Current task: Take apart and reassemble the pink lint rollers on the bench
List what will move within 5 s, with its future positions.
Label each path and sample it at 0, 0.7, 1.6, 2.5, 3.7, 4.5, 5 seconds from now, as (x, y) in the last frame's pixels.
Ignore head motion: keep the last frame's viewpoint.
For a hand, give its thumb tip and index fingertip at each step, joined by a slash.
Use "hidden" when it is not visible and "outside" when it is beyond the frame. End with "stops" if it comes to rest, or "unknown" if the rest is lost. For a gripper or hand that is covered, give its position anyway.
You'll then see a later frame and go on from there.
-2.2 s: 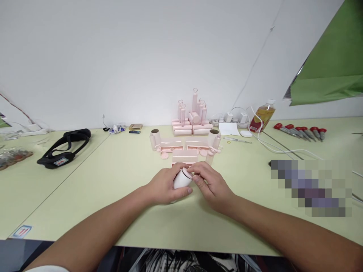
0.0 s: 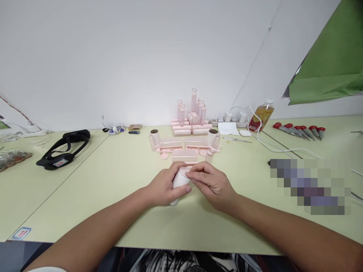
white lint roll: (179, 184) (179, 183) (176, 187) (164, 173) (169, 163) (185, 169) (184, 175)
pink round end cap: (185, 172) (185, 169) (180, 166) (160, 153) hidden hidden hidden
pink round end cap: hidden hidden hidden (180, 172) (189, 184) (199, 163) (195, 164)
left hand: (190, 190)/(187, 166) (189, 186)/(186, 165) (183, 177)/(181, 167) (167, 159)/(160, 154) (162, 148)/(161, 148) (185, 177)/(187, 168) (189, 186)/(192, 171)
right hand: (195, 179)/(183, 175) (198, 177)/(190, 167) (196, 183)/(189, 165) (187, 189)/(178, 177) (192, 189)/(196, 189) (199, 171)/(204, 172) (194, 178)/(194, 166)

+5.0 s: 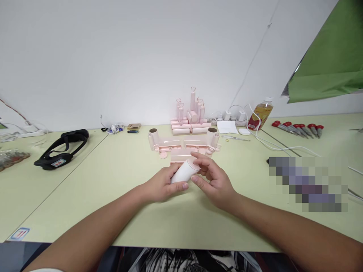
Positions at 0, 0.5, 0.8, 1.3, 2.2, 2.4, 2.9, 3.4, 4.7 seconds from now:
white lint roll: (183, 174) (180, 173) (167, 161) (161, 155) (178, 183) (178, 183) (177, 184) (175, 185) (178, 184)
pink round end cap: (193, 163) (186, 162) (171, 144) hidden hidden hidden hidden hidden hidden
pink roller holder frame: hidden hidden (185, 165) (183, 171) (185, 201) (185, 200) (183, 201) (179, 198) (182, 193)
left hand: (188, 184)/(191, 170) (184, 183)/(185, 157) (171, 162)/(166, 141) (166, 152)/(159, 141) (184, 184)/(186, 169) (184, 185)/(185, 169) (184, 185)/(187, 170) (178, 190)/(187, 172) (191, 196)/(192, 184)
right hand: (193, 177)/(193, 164) (194, 183)/(187, 162) (199, 171)/(193, 163) (199, 182)/(197, 180) (195, 185)/(194, 185) (194, 186)/(193, 185) (190, 185)/(192, 185) (189, 189)/(188, 185) (187, 179)/(188, 190)

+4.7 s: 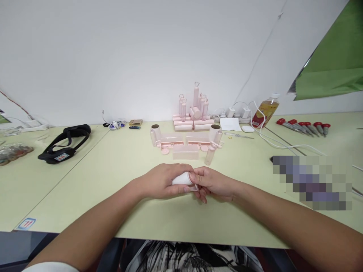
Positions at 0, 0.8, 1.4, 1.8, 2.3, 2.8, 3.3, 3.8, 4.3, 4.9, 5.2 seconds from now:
white lint roll: (180, 180) (180, 179) (181, 174) (181, 178) (181, 178) (176, 170) (177, 173) (177, 176) stops
pink roller holder frame: (184, 189) (186, 187) (187, 183) (187, 184) (186, 184) (182, 178) (181, 182) (175, 186) stops
pink roller handle with heart loop: (210, 155) (210, 155) (210, 155) (210, 155) (210, 155) (210, 155) (212, 154) (202, 155) (202, 163) (200, 161) (201, 165)
left hand: (193, 191)/(194, 180) (190, 189)/(196, 176) (189, 184)/(189, 171) (186, 187)/(191, 173) (187, 188)/(192, 175) (189, 177)/(185, 172) (185, 181)/(180, 176) (185, 172)/(182, 150) (185, 167)/(187, 159) (181, 163)/(184, 158) (182, 169)/(185, 165)
right hand: (189, 175)/(189, 186) (186, 175)/(189, 181) (187, 167)/(190, 175) (187, 166)/(188, 172) (187, 167)/(188, 172) (201, 167)/(202, 166) (206, 150)/(210, 142) (197, 161)/(203, 165) (194, 167)/(197, 167) (207, 163)/(201, 157) (207, 170)/(198, 161)

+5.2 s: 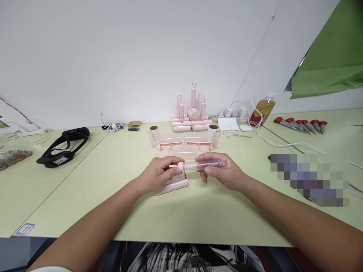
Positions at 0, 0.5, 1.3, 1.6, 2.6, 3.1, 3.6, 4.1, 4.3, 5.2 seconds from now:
white lint roll: (176, 178) hidden hidden (174, 176) (170, 166) (172, 165) (174, 164) (174, 165) (177, 167) (180, 164)
pink roller holder frame: (174, 187) (174, 187) (174, 187) (178, 184) (177, 173) (179, 174) (179, 175) (179, 175) (182, 177) (189, 167)
pink roller handle with heart loop: (199, 165) (205, 176) (208, 170) (205, 159) (187, 178) (188, 178) (188, 178) (188, 178) (190, 179) hidden
left hand: (181, 169)/(184, 165) (187, 180)/(180, 185) (187, 178)/(187, 176) (179, 188)/(175, 180) (180, 163)/(178, 162) (183, 166)/(181, 159) (184, 168)/(182, 159) (184, 168)/(182, 159) (187, 169)/(184, 161) (173, 153)/(176, 146)
right hand: (205, 170)/(196, 161) (204, 177)/(193, 174) (200, 168)/(192, 169) (198, 160)/(196, 163) (188, 182)/(181, 178) (188, 181)/(183, 177) (188, 181)/(185, 178) (189, 181)/(186, 180) (188, 181)/(188, 182) (193, 171)/(189, 172)

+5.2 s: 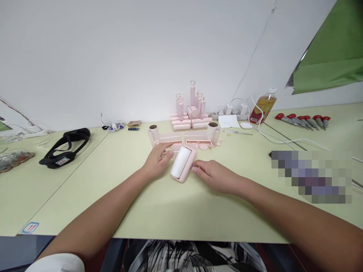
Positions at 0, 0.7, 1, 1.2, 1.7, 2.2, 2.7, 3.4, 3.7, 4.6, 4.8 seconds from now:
white lint roll: (180, 162) (178, 168) (179, 165) (181, 156) (182, 156) (182, 156) (183, 155) (183, 156) hidden hidden hidden
pink roller holder frame: (188, 165) (186, 171) (186, 168) (188, 161) (189, 160) (189, 160) (189, 160) (190, 161) (195, 156) (165, 110) (166, 115)
pink roller handle with heart loop: hidden (194, 173) hidden hidden hidden hidden hidden (209, 179) (210, 184) (166, 91) (166, 104)
translucent pink roller cover: (175, 153) (173, 155) (170, 145) (171, 143) (174, 148) (174, 147) (177, 150) (182, 154) (186, 151) (167, 116) (167, 120)
left hand: (173, 152)/(175, 144) (172, 163)/(176, 152) (168, 150)/(165, 148) (168, 149)/(165, 147) (171, 153)/(169, 149) (171, 153)/(168, 149) (173, 156)/(174, 148) (182, 166)/(183, 147) (195, 179)/(202, 163) (170, 94)/(163, 96) (168, 101)/(162, 99)
right hand: (193, 169)/(189, 171) (192, 173)/(188, 176) (192, 171)/(189, 174) (193, 165)/(192, 171) (193, 163)/(194, 170) (194, 163)/(196, 172) (193, 162)/(197, 171) (193, 164)/(196, 173) (192, 166)/(195, 173) (186, 172)/(185, 178) (185, 174)/(185, 179)

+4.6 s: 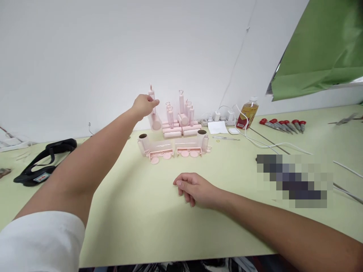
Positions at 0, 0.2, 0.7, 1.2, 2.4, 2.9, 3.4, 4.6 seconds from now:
pink roller holder frame: (155, 119) (156, 123) (153, 128) (153, 127) (152, 125) hidden hidden (154, 125)
pink roller handle with heart loop: (153, 102) (155, 113) (154, 118) (153, 119) (151, 114) stops
white lint roll: (201, 139) (201, 139) (201, 139) (201, 139) (201, 139) (201, 139) (201, 139) (201, 129)
left hand: (159, 103)/(153, 106) (158, 109)/(152, 108) (157, 114)/(150, 107) (154, 116)/(150, 110) (154, 118)/(148, 116) unknown
right hand: (177, 182)/(176, 189) (176, 185)/(176, 190) (203, 159)/(208, 155) (218, 156)/(224, 159) (199, 177)/(204, 178) (198, 180)/(203, 179) (198, 180)/(202, 179) (194, 168)/(195, 168)

